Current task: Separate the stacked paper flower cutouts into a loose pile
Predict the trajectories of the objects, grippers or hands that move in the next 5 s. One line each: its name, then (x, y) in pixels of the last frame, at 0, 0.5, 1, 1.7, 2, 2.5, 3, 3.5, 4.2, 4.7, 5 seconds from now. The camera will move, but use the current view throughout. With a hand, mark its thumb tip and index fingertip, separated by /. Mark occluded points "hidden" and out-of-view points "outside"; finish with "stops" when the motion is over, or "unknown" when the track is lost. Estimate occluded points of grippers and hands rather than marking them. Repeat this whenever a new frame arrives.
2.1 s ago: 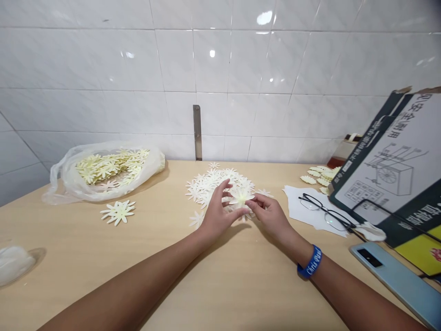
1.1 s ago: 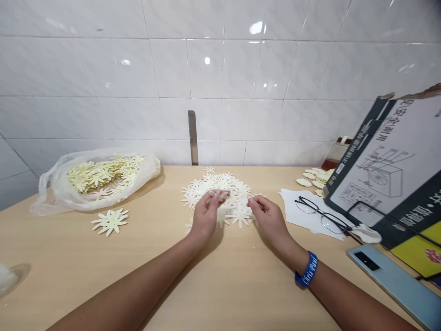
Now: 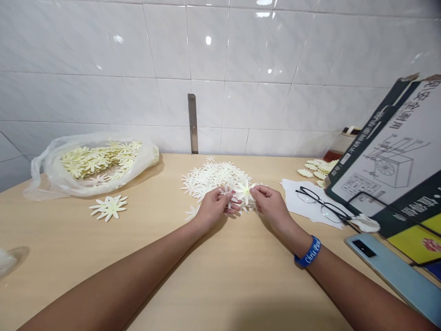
stack of cream paper flowers: (245, 191) (241, 191) (236, 197) (234, 198) (234, 198) (235, 198) (229, 197) (229, 198) (229, 194) (263, 194) (262, 195)
left hand: (237, 192)/(235, 197) (222, 189)/(227, 179) (232, 189)/(224, 198) (241, 204)/(233, 200) (242, 206)/(237, 192) (237, 194)/(235, 203) (240, 199)/(230, 204) (236, 192)/(235, 195) (231, 191)/(234, 193) (237, 195)/(223, 204) (219, 183)/(221, 195)
right hand: (250, 190)/(255, 200) (245, 192)/(249, 198) (240, 197)/(249, 205) (240, 199)/(241, 200) (240, 201)/(240, 205) (240, 197)/(246, 208) (237, 202)/(239, 205) (251, 187)/(251, 187) (253, 186)/(255, 194) (257, 184)/(262, 191) (256, 190)/(264, 193)

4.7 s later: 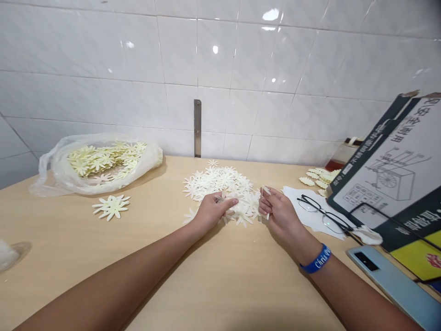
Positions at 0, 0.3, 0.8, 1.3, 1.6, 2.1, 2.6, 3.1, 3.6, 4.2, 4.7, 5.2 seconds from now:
stack of cream paper flowers: (264, 200) (264, 202) (263, 202) (243, 203) (239, 203) (257, 202) (261, 208) (246, 211) (239, 212) (237, 210) (236, 207) (233, 209)
left hand: (238, 200)/(224, 209) (221, 188)/(222, 199) (222, 188)/(213, 186) (231, 193)/(237, 203) (238, 202)/(233, 210) (219, 191)/(219, 190) (229, 200)/(237, 199) (243, 215)/(248, 211) (234, 208)/(238, 203) (235, 205)/(233, 206) (235, 200)/(234, 207) (234, 204)/(226, 208)
right hand: (258, 190)/(264, 197) (257, 196)/(265, 199) (257, 193)/(264, 201) (250, 198)/(249, 206) (245, 202)/(244, 209) (254, 195)/(253, 200) (261, 195)/(254, 189) (250, 215)/(242, 190) (240, 208)/(239, 193) (238, 206)/(239, 213) (238, 207)/(241, 214) (236, 209)/(238, 214)

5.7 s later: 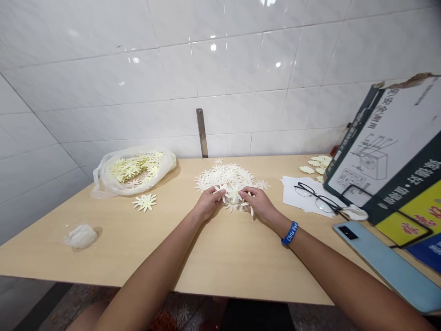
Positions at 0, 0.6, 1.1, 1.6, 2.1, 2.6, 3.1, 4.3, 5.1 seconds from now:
stack of cream paper flowers: (232, 195) (235, 196) (257, 191) (219, 190) (234, 199) (235, 196) (251, 192) (233, 198) (247, 208)
left hand: (228, 190)/(225, 190) (231, 193)/(232, 191) (216, 180)/(215, 184) (225, 186)/(224, 187) (233, 193)/(230, 197) (233, 193)/(229, 198) (213, 182)/(223, 181) (235, 195)/(226, 199) (222, 184)/(224, 186)
right hand: (239, 192)/(240, 199) (239, 191)/(243, 201) (251, 181)/(254, 180) (241, 188)/(241, 190) (238, 193)/(240, 200) (241, 191)/(242, 199) (246, 182)/(246, 186) (233, 196)/(236, 200) (232, 197)/(241, 206)

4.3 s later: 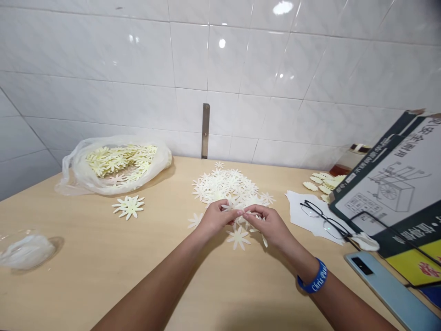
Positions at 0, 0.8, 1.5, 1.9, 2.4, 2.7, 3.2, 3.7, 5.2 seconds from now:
stack of cream paper flowers: (243, 216) (261, 231) (258, 230) (256, 226) (241, 211) (243, 212) (245, 218) (241, 212) (247, 216)
left hand: (246, 213)/(234, 216) (231, 198)/(232, 199) (245, 220)/(242, 215) (259, 222)/(253, 227) (240, 206)/(236, 210) (247, 210)/(242, 209) (247, 216)/(239, 220) (240, 205)/(234, 213) (228, 195)/(223, 192)
right hand: (243, 214)/(244, 218) (244, 216)/(252, 227) (245, 212)/(243, 217) (252, 205)/(248, 206) (247, 213)/(246, 215) (245, 213)/(249, 220) (245, 213)/(251, 223) (244, 214)/(249, 221) (247, 211)/(251, 219)

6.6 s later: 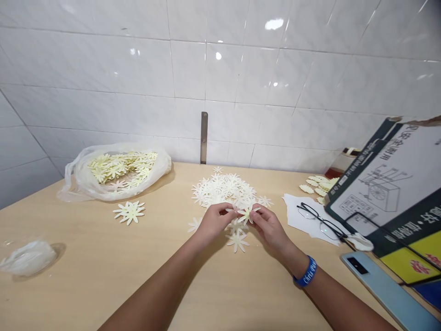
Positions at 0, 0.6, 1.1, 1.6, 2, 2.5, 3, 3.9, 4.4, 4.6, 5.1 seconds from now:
stack of cream paper flowers: (246, 214) (243, 220) (248, 219) (247, 222) (246, 223) (245, 221) (247, 219) (246, 220) (251, 225) (254, 230) hidden
left hand: (239, 209)/(239, 213) (243, 212)/(241, 217) (227, 205)/(224, 205) (236, 206)/(237, 209) (226, 202)/(225, 208) (246, 215)/(241, 214) (225, 202)/(225, 205) (221, 202)/(222, 202) (248, 218)/(245, 222) (223, 201)/(224, 206) (210, 190)/(209, 181)
right hand: (251, 211)/(253, 220) (243, 214)/(248, 221) (245, 212)/(250, 222) (243, 215)/(249, 225) (242, 216)/(247, 223) (242, 214)/(247, 223) (247, 214)/(250, 221) (246, 216)/(247, 221) (244, 212)/(252, 227) (246, 216)/(247, 227) (266, 197)/(269, 181)

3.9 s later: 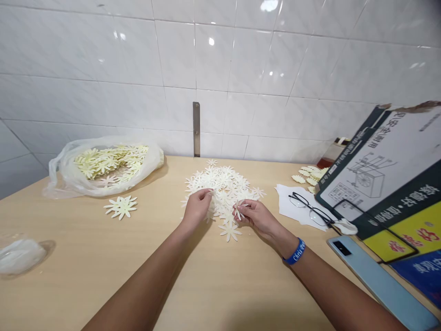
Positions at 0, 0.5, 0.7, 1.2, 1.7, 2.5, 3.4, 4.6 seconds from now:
stack of cream paper flowers: (238, 211) (242, 215) (246, 220) hidden hidden hidden hidden hidden
stack of cream paper flowers: (121, 206) (121, 206) (121, 206) (121, 206) (113, 213) (238, 206) (231, 209) (234, 213)
left hand: (213, 194)/(215, 194) (240, 209)/(237, 213) (215, 193)/(216, 198) (201, 183)/(201, 174) (116, 223)/(120, 222) (233, 213)/(233, 221) (230, 202)/(227, 212) (231, 210)/(234, 214)
right hand: (237, 207)/(239, 212) (236, 203)/(244, 218) (237, 207)/(239, 218) (257, 187)/(261, 172) (241, 200)/(237, 194) (240, 202)/(248, 216) (234, 208)/(240, 220) (234, 213)/(237, 224)

